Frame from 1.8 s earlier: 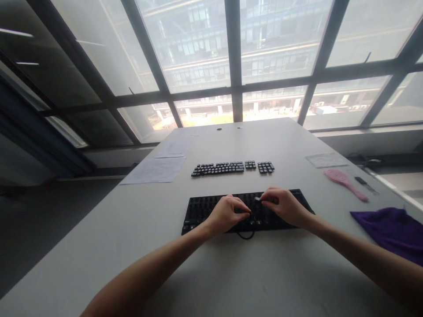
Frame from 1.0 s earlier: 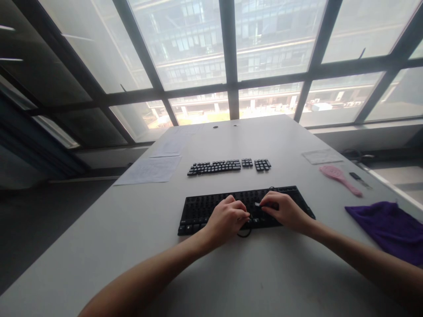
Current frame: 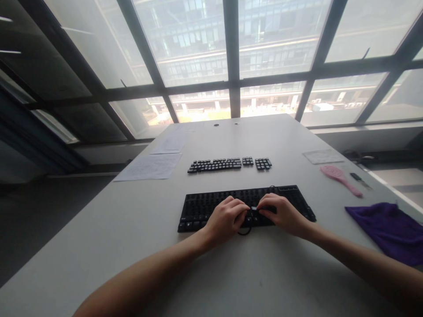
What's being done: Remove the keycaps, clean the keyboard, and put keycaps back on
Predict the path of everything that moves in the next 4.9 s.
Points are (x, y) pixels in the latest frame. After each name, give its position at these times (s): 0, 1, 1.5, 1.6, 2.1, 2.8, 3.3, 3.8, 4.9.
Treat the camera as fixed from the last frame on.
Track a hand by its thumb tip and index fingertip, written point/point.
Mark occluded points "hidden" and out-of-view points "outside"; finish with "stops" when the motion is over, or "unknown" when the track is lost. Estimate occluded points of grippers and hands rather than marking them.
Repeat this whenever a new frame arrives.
black keycap: (254, 209) (260, 213) (261, 214) (261, 214) (260, 215) (261, 214) (261, 214) hidden hidden
left hand: (246, 213)/(251, 211) (254, 224)/(258, 215) (254, 224)/(259, 214) (254, 223)/(259, 215) (254, 224)/(259, 216) (253, 223)/(258, 217) (252, 221)/(257, 215) (255, 173)/(257, 172) (283, 192)/(281, 191)
right hand: (261, 211)/(258, 212) (270, 217)/(262, 216) (268, 217)/(267, 222) (268, 217)/(268, 223) (267, 217)/(265, 221) (267, 217)/(267, 221) (269, 216)/(265, 218) (273, 171)/(269, 171) (290, 184)/(288, 187)

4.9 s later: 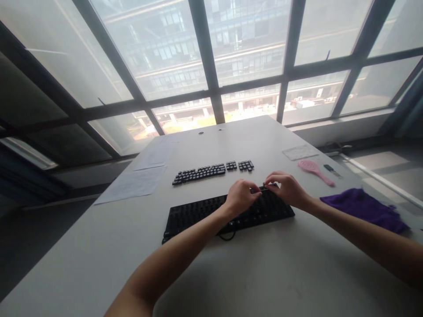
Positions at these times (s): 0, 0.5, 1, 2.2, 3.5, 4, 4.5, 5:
black keycap: (260, 191) (272, 205) (273, 208) hidden hidden hidden hidden hidden
black keycap: (265, 185) (276, 203) (276, 205) (277, 208) hidden hidden hidden hidden
black keycap: hidden hidden hidden hidden (273, 191) (283, 205) hidden hidden
left hand: (261, 193)/(260, 192) (272, 206)/(273, 206) (273, 209)/(274, 211) (274, 211)/(272, 213) (275, 215)/(275, 209) (277, 217)/(279, 207) (276, 216)/(277, 209) (277, 216)/(278, 204)
right hand: (267, 185)/(265, 187) (278, 205)/(276, 206) (278, 206)/(278, 211) (278, 208)/(281, 213) (273, 190)/(272, 189) (283, 204)/(283, 205) (282, 214)/(279, 208) (281, 209)/(278, 204)

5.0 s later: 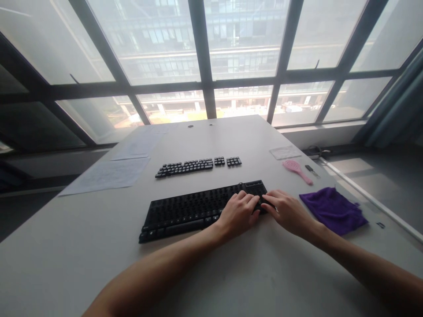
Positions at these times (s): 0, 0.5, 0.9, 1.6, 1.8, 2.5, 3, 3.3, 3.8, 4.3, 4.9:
wide black keycap: hidden (155, 179) (155, 179) (153, 181) (154, 182) (145, 214) (142, 224) (143, 225) (142, 229) (141, 230) (139, 232)
black keycap: hidden hidden hidden hidden (156, 180) (157, 205) (153, 220) (154, 222) (152, 224) stops
left hand: (259, 212)/(260, 200) (220, 180)/(222, 177) (150, 175)/(153, 173) (156, 183)/(158, 180) (156, 183)/(157, 182) (144, 217)/(149, 213) (143, 224)/(147, 224) (143, 226)/(147, 226) (142, 230)/(150, 228) (147, 238)/(152, 229) (135, 229)/(143, 225)
right hand: (264, 205)/(261, 200) (248, 192)/(244, 190) (181, 174)/(180, 176) (159, 180)/(161, 182) (158, 179)/(159, 183) (158, 206)/(157, 209) (156, 220)/(154, 223) (156, 221)/(154, 224) (155, 223)/(154, 227) (157, 222)/(155, 226) (156, 223)/(153, 229)

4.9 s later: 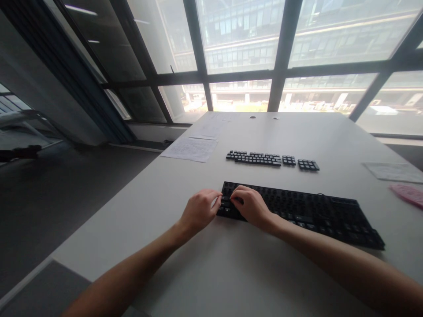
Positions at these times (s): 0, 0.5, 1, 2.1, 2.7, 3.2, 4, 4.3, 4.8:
black keycap: hidden hidden hidden hidden (234, 187) (238, 200) stops
black keycap: hidden hidden hidden hidden (239, 172) (242, 199) stops
left hand: (220, 197)/(223, 197) (222, 200)/(226, 200) (220, 191)/(223, 193) (236, 161)/(237, 160) (232, 189)/(234, 186) (238, 200)/(239, 202) stops
right hand: (234, 199)/(231, 203) (232, 200)/(232, 206) (235, 195)/(233, 200) (239, 159)/(239, 162) (241, 173)/(238, 171) (245, 201)/(242, 202) (245, 200)/(241, 203) (245, 200)/(242, 205) (245, 202)/(243, 209)

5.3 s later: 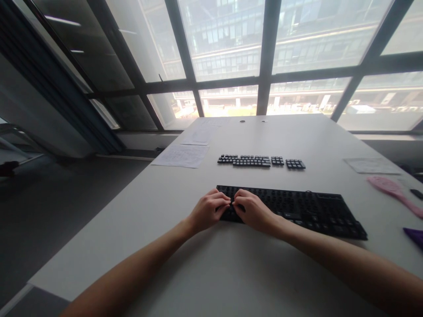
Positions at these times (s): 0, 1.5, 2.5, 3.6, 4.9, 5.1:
left hand: (229, 205)/(232, 206) (221, 188)/(225, 187) (235, 166)/(236, 167) (241, 203)/(244, 204) (241, 205)/(245, 207) (241, 206)/(245, 207)
right hand: (236, 205)/(236, 213) (245, 191)/(239, 192) (238, 165)/(236, 169) (248, 203)/(246, 205) (247, 206)/(247, 212) (247, 207)/(247, 212)

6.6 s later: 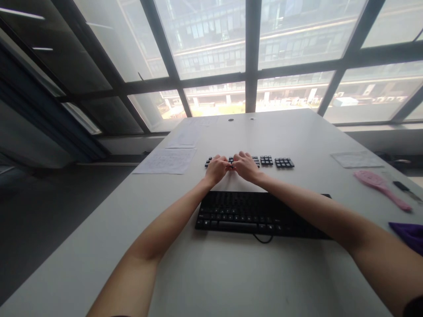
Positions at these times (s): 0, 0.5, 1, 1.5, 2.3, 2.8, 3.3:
black keycap: hidden hidden (243, 204) (242, 210) (242, 213) stops
black keycap: hidden hidden (247, 206) (246, 210) (246, 213) stops
left hand: (230, 168)/(232, 168) (229, 170)/(230, 170) (243, 204)/(244, 204) (241, 210)/(243, 212) (242, 215)/(246, 216) stops
right hand: (234, 167)/(235, 169) (234, 167)/(235, 171) (251, 208)/(249, 210) (249, 211)/(247, 213) (246, 215)/(248, 220) stops

